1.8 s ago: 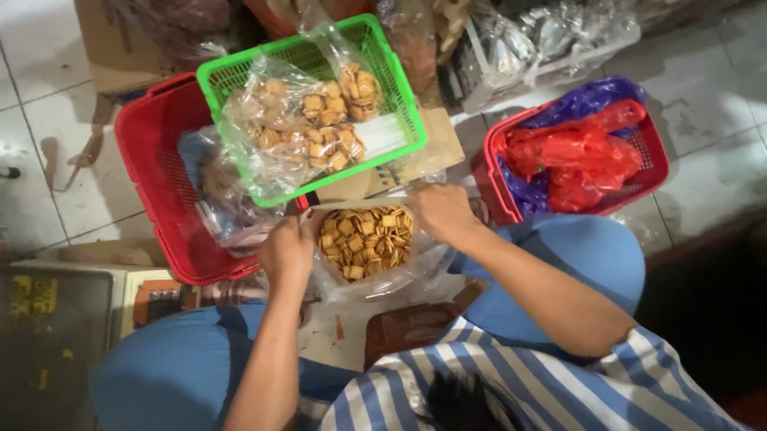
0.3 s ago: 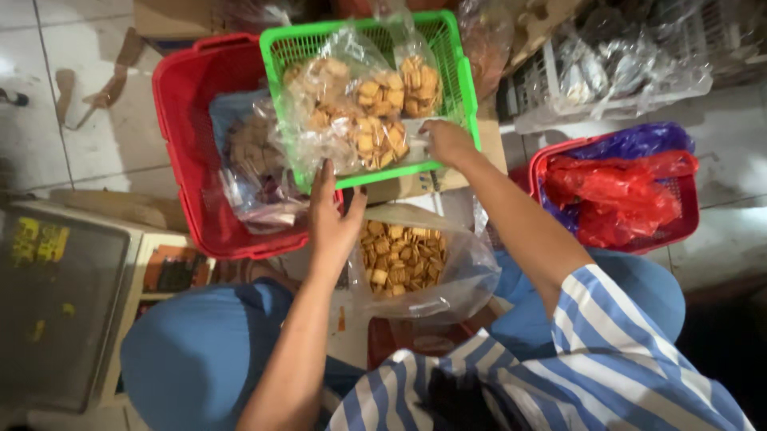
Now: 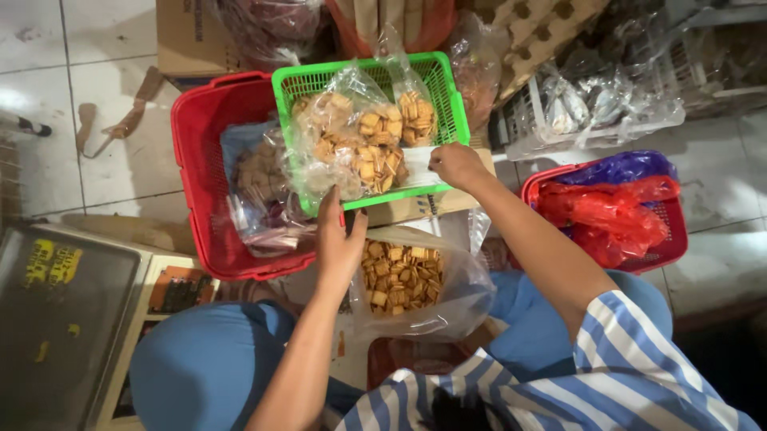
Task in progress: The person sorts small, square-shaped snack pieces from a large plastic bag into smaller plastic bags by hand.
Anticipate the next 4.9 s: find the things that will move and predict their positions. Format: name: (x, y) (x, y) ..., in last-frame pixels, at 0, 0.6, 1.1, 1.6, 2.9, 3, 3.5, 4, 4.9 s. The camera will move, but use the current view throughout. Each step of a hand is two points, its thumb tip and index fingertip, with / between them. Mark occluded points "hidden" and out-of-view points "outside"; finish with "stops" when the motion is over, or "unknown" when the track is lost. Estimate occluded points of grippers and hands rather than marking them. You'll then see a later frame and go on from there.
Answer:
bundle of empty clear plastic bags: (419, 165) (434, 158) (441, 168) (442, 184) (432, 149) (438, 150) stops
small clear plastic bag: hidden hidden hidden hidden (399, 225) (408, 241) (438, 266) (433, 254) (441, 252)
left hand: (362, 214)/(335, 185) (415, 212)/(407, 193) (437, 218)/(395, 165) (434, 239)/(423, 219) (367, 213)/(368, 201) (382, 214)/(386, 203) (419, 249)/(419, 243) (417, 236)/(416, 244) (420, 234)/(417, 243)
right hand: (433, 168)/(435, 169) (458, 149)/(464, 142) (481, 187)/(481, 176) (491, 180)/(489, 176) (447, 158)/(464, 118) (449, 161)/(466, 121) (441, 239)/(434, 232) (458, 227)/(460, 202) (459, 215)/(455, 214)

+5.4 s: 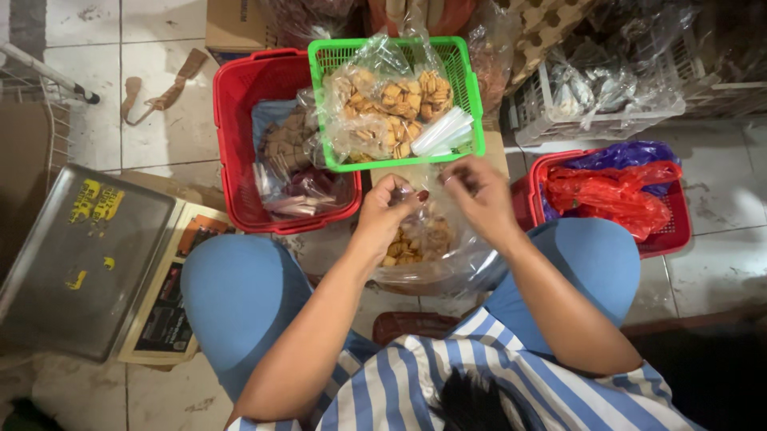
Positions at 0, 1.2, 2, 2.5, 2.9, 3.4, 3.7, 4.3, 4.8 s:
large clear bag of square snacks: (429, 249) (429, 249) (429, 249) (429, 249) (429, 249) (429, 249) (421, 230) (411, 221) (415, 229)
small clear plastic bag: (429, 210) (427, 193) (420, 193) (423, 190) (406, 179) (344, 176) (331, 223) stops
left hand: (420, 196)/(410, 197) (416, 197)/(404, 182) (412, 188)/(412, 176) (408, 183)/(412, 177) (398, 188)/(396, 177) (349, 187)/(339, 168) (377, 231)/(361, 213) (362, 233)/(355, 234) (366, 235)/(359, 240)
right hand: (448, 178)/(449, 169) (438, 173)/(432, 172) (437, 171)/(429, 162) (432, 185)/(439, 172) (430, 190)/(437, 172) (401, 193)/(393, 178) (397, 251)/(390, 233) (391, 255)/(378, 254) (389, 252)/(374, 240)

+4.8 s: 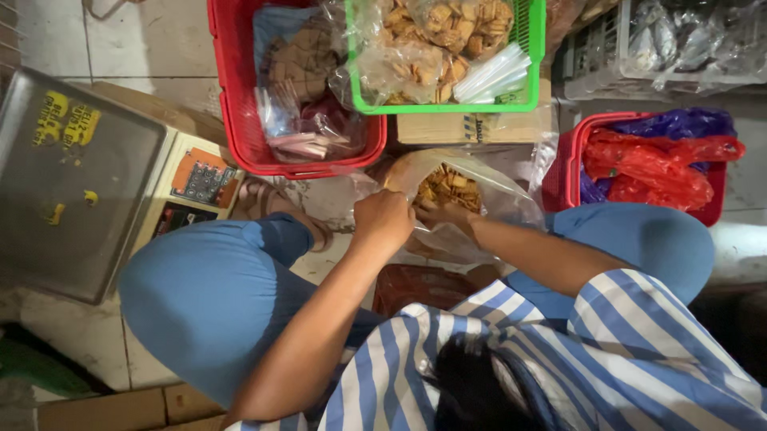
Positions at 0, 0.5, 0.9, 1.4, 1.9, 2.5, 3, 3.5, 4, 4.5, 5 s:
large clear bag of square snacks: (459, 204) (462, 206) (470, 219) stops
small clear plastic bag: (366, 186) (369, 188) (378, 165) (473, 202) (451, 202) (465, 205) (457, 202) (449, 203) (438, 196) (439, 192) (460, 205)
left hand: (408, 209)/(397, 212) (412, 212)/(399, 212) (431, 184)/(414, 163) (478, 210)/(471, 195) (458, 181)/(460, 180) (465, 195)/(468, 181) (452, 191)/(449, 178) (442, 181)/(444, 170) (424, 168)/(425, 163) (426, 168)/(429, 164) (458, 179)/(455, 178)
right hand: (416, 217)/(403, 203) (432, 229)/(417, 230) (450, 209)/(449, 181) (504, 229)/(501, 204) (471, 226)/(471, 205) (468, 201)/(461, 185) (474, 201)/(464, 184) (476, 213)/(468, 201) (427, 209)/(417, 186) (431, 210)/(421, 191) (450, 207)/(444, 190)

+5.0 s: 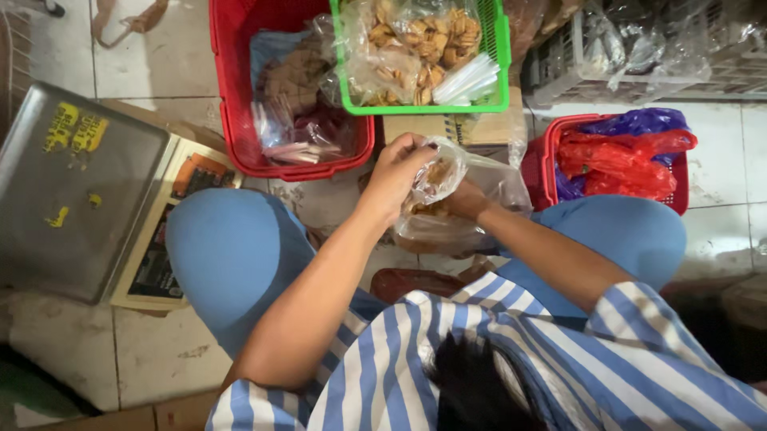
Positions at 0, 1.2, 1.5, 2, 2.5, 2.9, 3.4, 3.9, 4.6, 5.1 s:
small clear plastic bag: (435, 175) (449, 191) (412, 151) (370, 132) (381, 142) (392, 147) (391, 146) (431, 166) (503, 232) (475, 225)
left hand: (432, 150)/(429, 150) (446, 170)/(446, 168) (387, 125)/(386, 110) (358, 112)/(358, 109) (370, 123)/(370, 121) (376, 124)/(375, 123) (382, 124)/(381, 124) (424, 145)/(423, 137) (516, 210)/(520, 188) (478, 190)/(480, 177)
right hand: (431, 195)/(424, 179) (480, 179)/(470, 174) (437, 209)/(441, 193) (414, 196)/(416, 165) (411, 190)/(405, 169) (408, 185)/(399, 166) (412, 185)/(402, 166) (448, 207)/(438, 178) (551, 238)/(538, 202) (488, 183)/(484, 177)

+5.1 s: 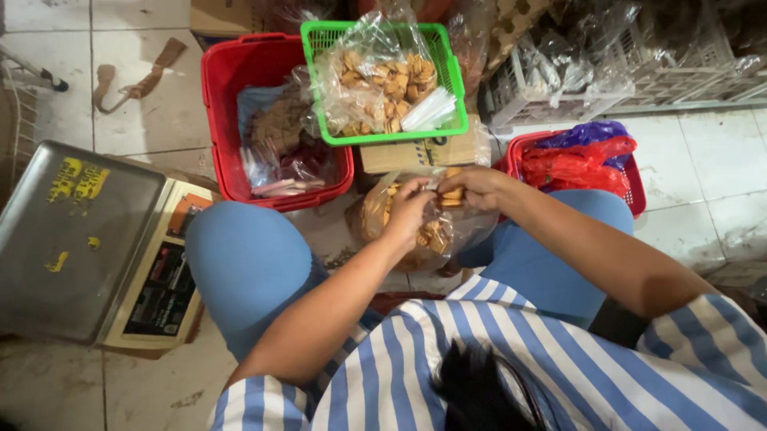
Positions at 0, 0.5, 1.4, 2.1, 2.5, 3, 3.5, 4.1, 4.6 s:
small clear plastic bag: (435, 225) (429, 221) (336, 148) (327, 143) (339, 159) (369, 167) (432, 201) (448, 235) (441, 233)
left hand: (432, 193)/(432, 182) (416, 193)/(421, 185) (316, 132)/(319, 118) (311, 137)/(314, 121) (327, 151)/(324, 128) (361, 159)/(360, 135) (432, 200)/(440, 169) (458, 208)/(463, 187) (445, 199)/(451, 188)
right hand: (441, 188)/(438, 184) (435, 186)/(426, 182) (398, 229)/(382, 205) (389, 206)/(380, 199) (392, 223)/(381, 215) (426, 208)/(420, 199) (458, 196)/(442, 183) (465, 201)/(456, 198) (466, 186)/(449, 191)

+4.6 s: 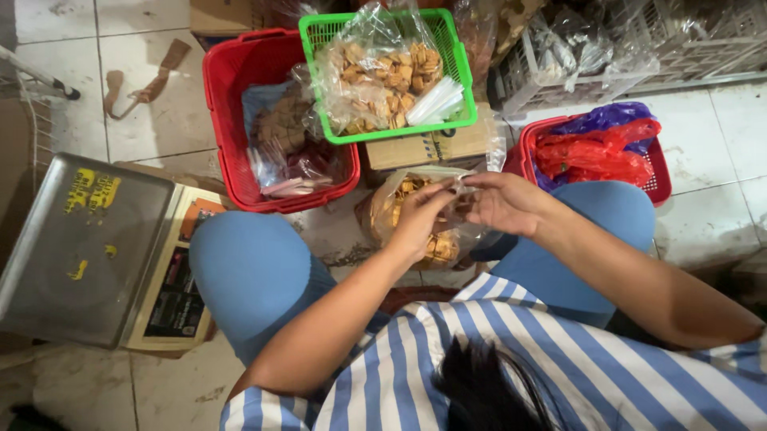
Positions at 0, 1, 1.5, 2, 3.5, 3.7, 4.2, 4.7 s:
small clear plastic bag: (446, 230) (446, 146) (434, 130) (457, 129) (497, 6) (517, 8) (386, 17) (372, 37)
small clear bag filled with snacks: (348, 62) (348, 62) (348, 62) (348, 62) (348, 62) (320, 46) (333, 36) (326, 37)
left hand: (448, 195)/(455, 183) (388, 159)/(399, 156) (382, 147)/(393, 135) (403, 160)/(397, 143) (362, 38)/outside (348, 21)/(346, 15) (339, 4)/outside (337, 68)/(337, 60)
right hand: (469, 181)/(452, 187) (466, 121)/(451, 120) (489, 87)/(466, 86) (486, 96)/(473, 96) (505, 18)/(499, 29) outside/(517, 6) (415, 43)/(406, 32) (403, 60)/(399, 65)

